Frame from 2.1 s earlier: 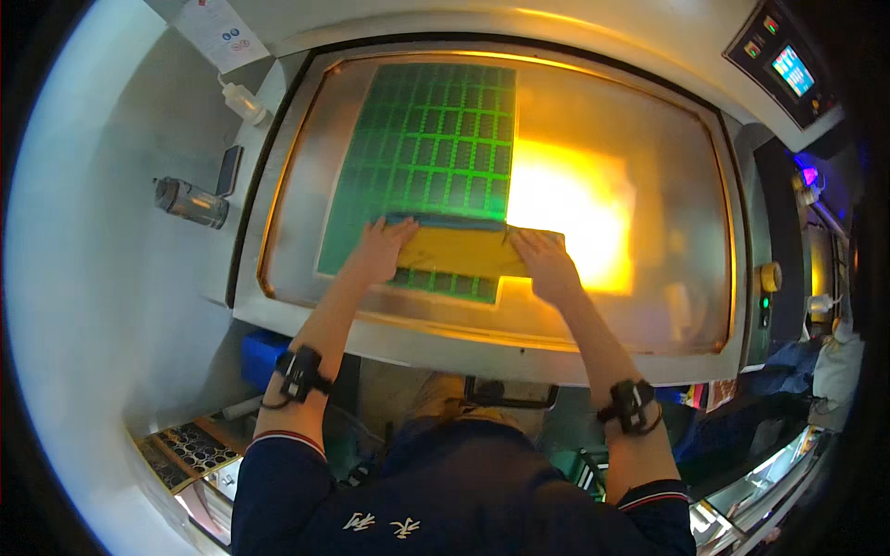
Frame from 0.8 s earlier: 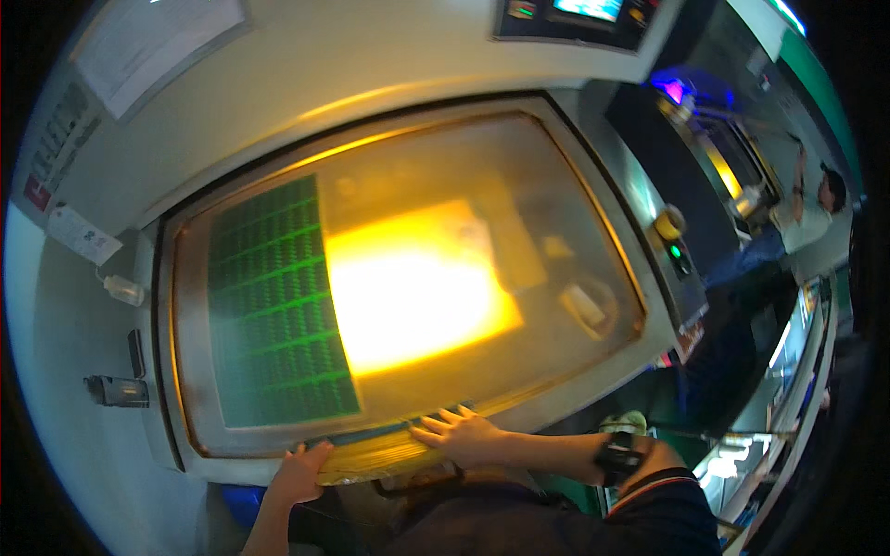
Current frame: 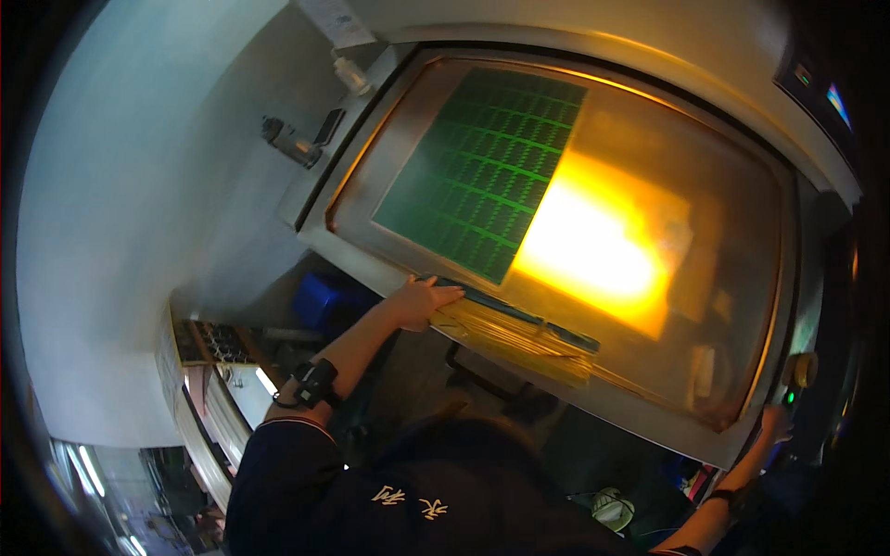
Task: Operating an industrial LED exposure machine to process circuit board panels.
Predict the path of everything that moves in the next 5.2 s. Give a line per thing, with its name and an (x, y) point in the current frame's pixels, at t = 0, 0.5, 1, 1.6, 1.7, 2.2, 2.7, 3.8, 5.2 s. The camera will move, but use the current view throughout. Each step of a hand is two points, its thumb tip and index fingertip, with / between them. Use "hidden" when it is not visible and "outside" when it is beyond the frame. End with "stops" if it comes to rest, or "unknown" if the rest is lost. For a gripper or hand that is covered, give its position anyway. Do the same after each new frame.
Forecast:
yellow tape-wrapped squeegee: (512, 338) (439, 207) (563, 100) (520, 181) (477, 247) (508, 237) (500, 297) hidden hidden
exposure frame lid with black handle: hidden hidden hidden hidden hidden hidden (601, 100) (578, 254) (267, 550)
left hand: (432, 321)/(462, 294) (387, 206)/(407, 184) (515, 98)/(532, 83) (459, 178)/(478, 166) (425, 231)/(450, 215) (440, 242)/(468, 222) (450, 294)/(471, 278) (459, 322)/(473, 339) (358, 100)/(418, 98)
right hand: (766, 399)/(786, 406) (485, 231)/(479, 205) (615, 119)/(607, 101) (584, 217)/(574, 198) (547, 289)/(534, 259) (561, 292)/(563, 252) (501, 461)/(497, 457) (523, 519)/(519, 516) (511, 490)/(507, 486)

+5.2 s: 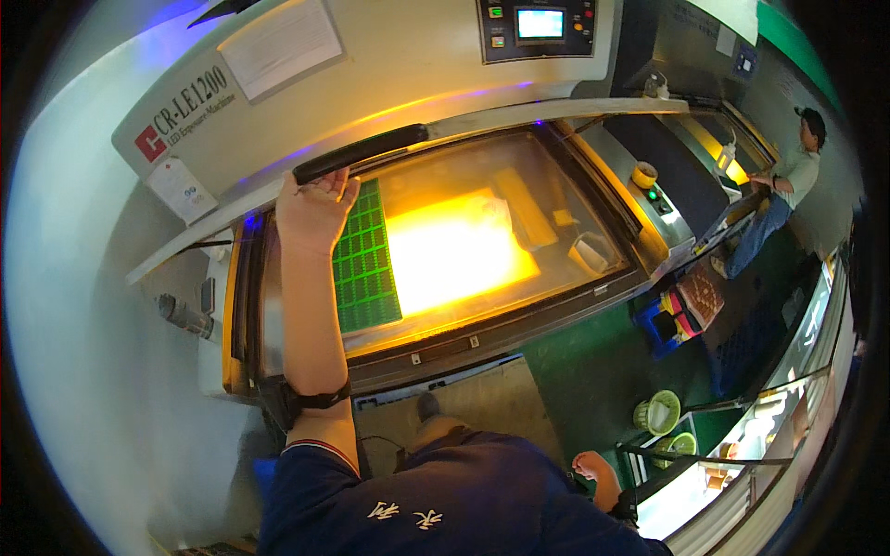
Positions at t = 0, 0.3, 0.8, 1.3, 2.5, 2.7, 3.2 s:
large green circuit board panel: (362, 257) (362, 257) (296, 282) (303, 309) outside outside outside
exposure frame lid with black handle: (403, 142) (356, 165) (496, 136) stops
left hand: (273, 177)/(307, 163) (292, 179)/(334, 183) (308, 339)/(295, 333) (292, 347)/(278, 339) (433, 525)/(430, 519) (456, 537)/(449, 533) (412, 487)/(415, 483)
right hand: (545, 445)/(539, 446) (522, 385)/(513, 388) (400, 308)/(407, 308) (375, 307)/(386, 317) outside outside outside

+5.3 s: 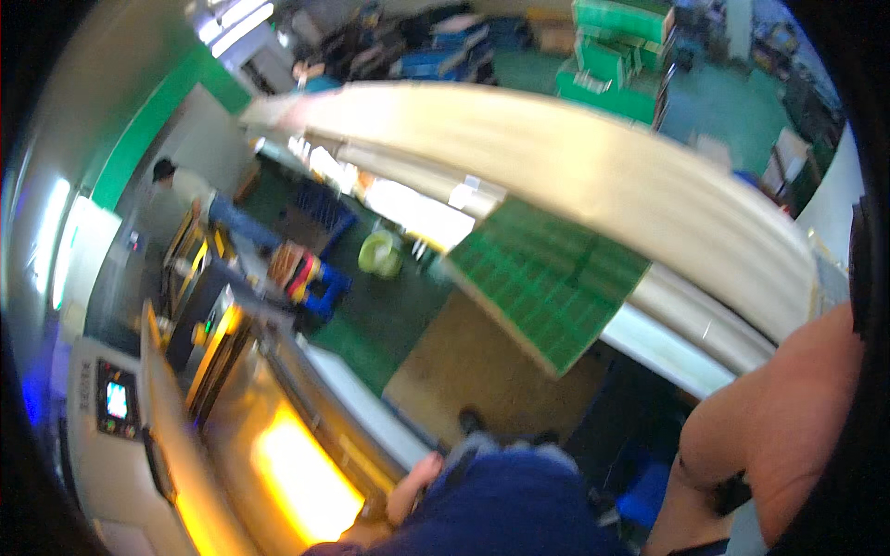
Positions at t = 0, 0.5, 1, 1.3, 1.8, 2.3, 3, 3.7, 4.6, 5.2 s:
left hand: (442, 462)/(440, 464) (452, 421)/(452, 423) (417, 432)/(420, 433) (395, 434)/(399, 433) (396, 432)/(400, 430) (393, 422)/(396, 422) (424, 449)/(427, 449) (418, 386)/(419, 387) (396, 415)/(400, 415) (416, 471)/(420, 467)

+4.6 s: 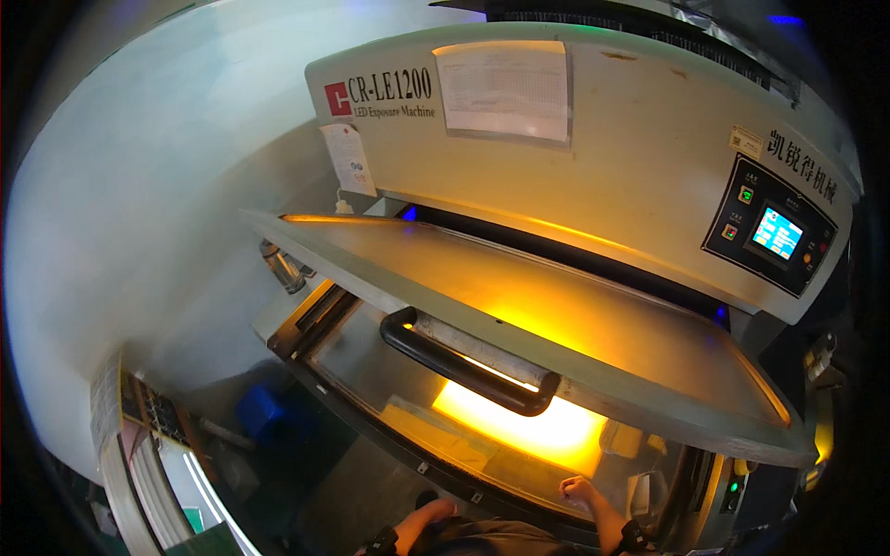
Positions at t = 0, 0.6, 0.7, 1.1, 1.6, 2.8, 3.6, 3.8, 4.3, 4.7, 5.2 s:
exposure frame lid with black handle: (535, 313) (535, 313) (535, 313) (535, 313) (535, 313) (550, 380) (509, 381) stops
left hand: (450, 514)/(448, 514) (412, 463)/(412, 466) (410, 463)/(409, 466) (407, 486)/(407, 486) (470, 449)/(470, 454) (405, 483)/(415, 491) (424, 544)/(421, 539) (428, 543)/(431, 544) (411, 519)/(414, 522) (409, 494)/(408, 496) (423, 473)/(422, 475)
right hand: (566, 493)/(562, 496) (546, 497)/(543, 498) (526, 507)/(523, 509) (526, 529)/(530, 534) (554, 510)/(569, 522) outside (730, 496)/(744, 486) (731, 507)/(743, 501) (649, 489)/(645, 485) (559, 495)/(555, 500) (562, 488)/(557, 494)

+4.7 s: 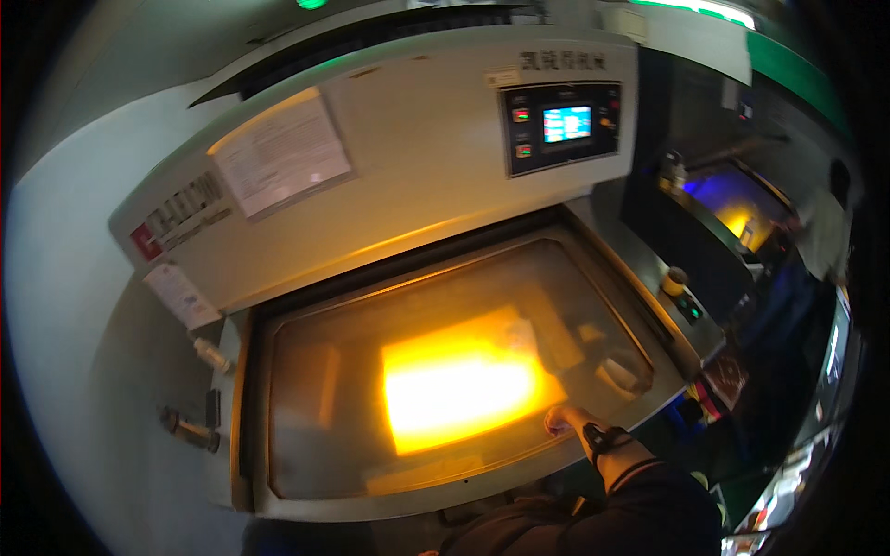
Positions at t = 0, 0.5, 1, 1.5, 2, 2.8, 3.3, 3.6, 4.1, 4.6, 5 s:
large green circuit board panel: hidden hidden hidden hidden (336, 384) (336, 384) (336, 384) (336, 384) (359, 424) (355, 428) (396, 429)
exposure frame lid with black handle: hidden hidden hidden (359, 295) (359, 295) (412, 367) (418, 388) (390, 331) (370, 314) stops
left hand: (448, 535)/(449, 536) (437, 512)/(438, 513) (472, 540)/(472, 540) (462, 536)/(468, 535) (412, 514)/(418, 514) (414, 504)/(436, 488) (369, 523)/(402, 512) (305, 460)/(335, 438) (323, 457)/(299, 443) (326, 480)/(301, 459) (313, 479)/(307, 461)
right hand: (546, 429)/(547, 435) (542, 424)/(543, 430) (549, 408)/(550, 410) (515, 355)/(514, 359) (595, 462)/(593, 469) (650, 484)/(646, 490) (629, 461)/(628, 464) (591, 459)/(589, 464) (436, 441)/(443, 436) (423, 437)/(441, 445) (444, 510)/(452, 517)

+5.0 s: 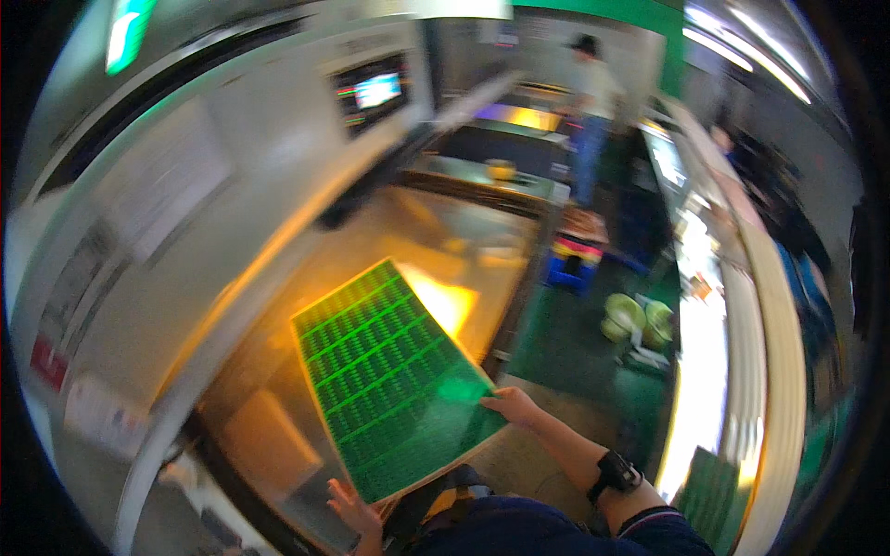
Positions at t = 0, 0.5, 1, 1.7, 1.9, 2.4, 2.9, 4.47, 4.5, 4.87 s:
large green circuit board panel: (389, 378) (665, 454) (680, 523) (688, 517) (688, 517) (688, 517) hidden hidden hidden hidden
small green circuit board panel: hidden hidden hidden hidden hidden hidden (750, 488) (325, 422) (323, 420) (301, 403)
exposure frame lid with black handle: (299, 243) (299, 243) (299, 243) (299, 243) (299, 243) (299, 243) (299, 243) (312, 331) (321, 334) (351, 347)
left hand: (362, 492)/(341, 484) (381, 476)/(362, 456) unknown
right hand: (484, 402)/(494, 408) (654, 537)/(643, 547) outside outside outside outside/(739, 547) outside/(679, 539) (445, 243)/(431, 226) (460, 264)/(446, 248) (517, 386)/(519, 361)

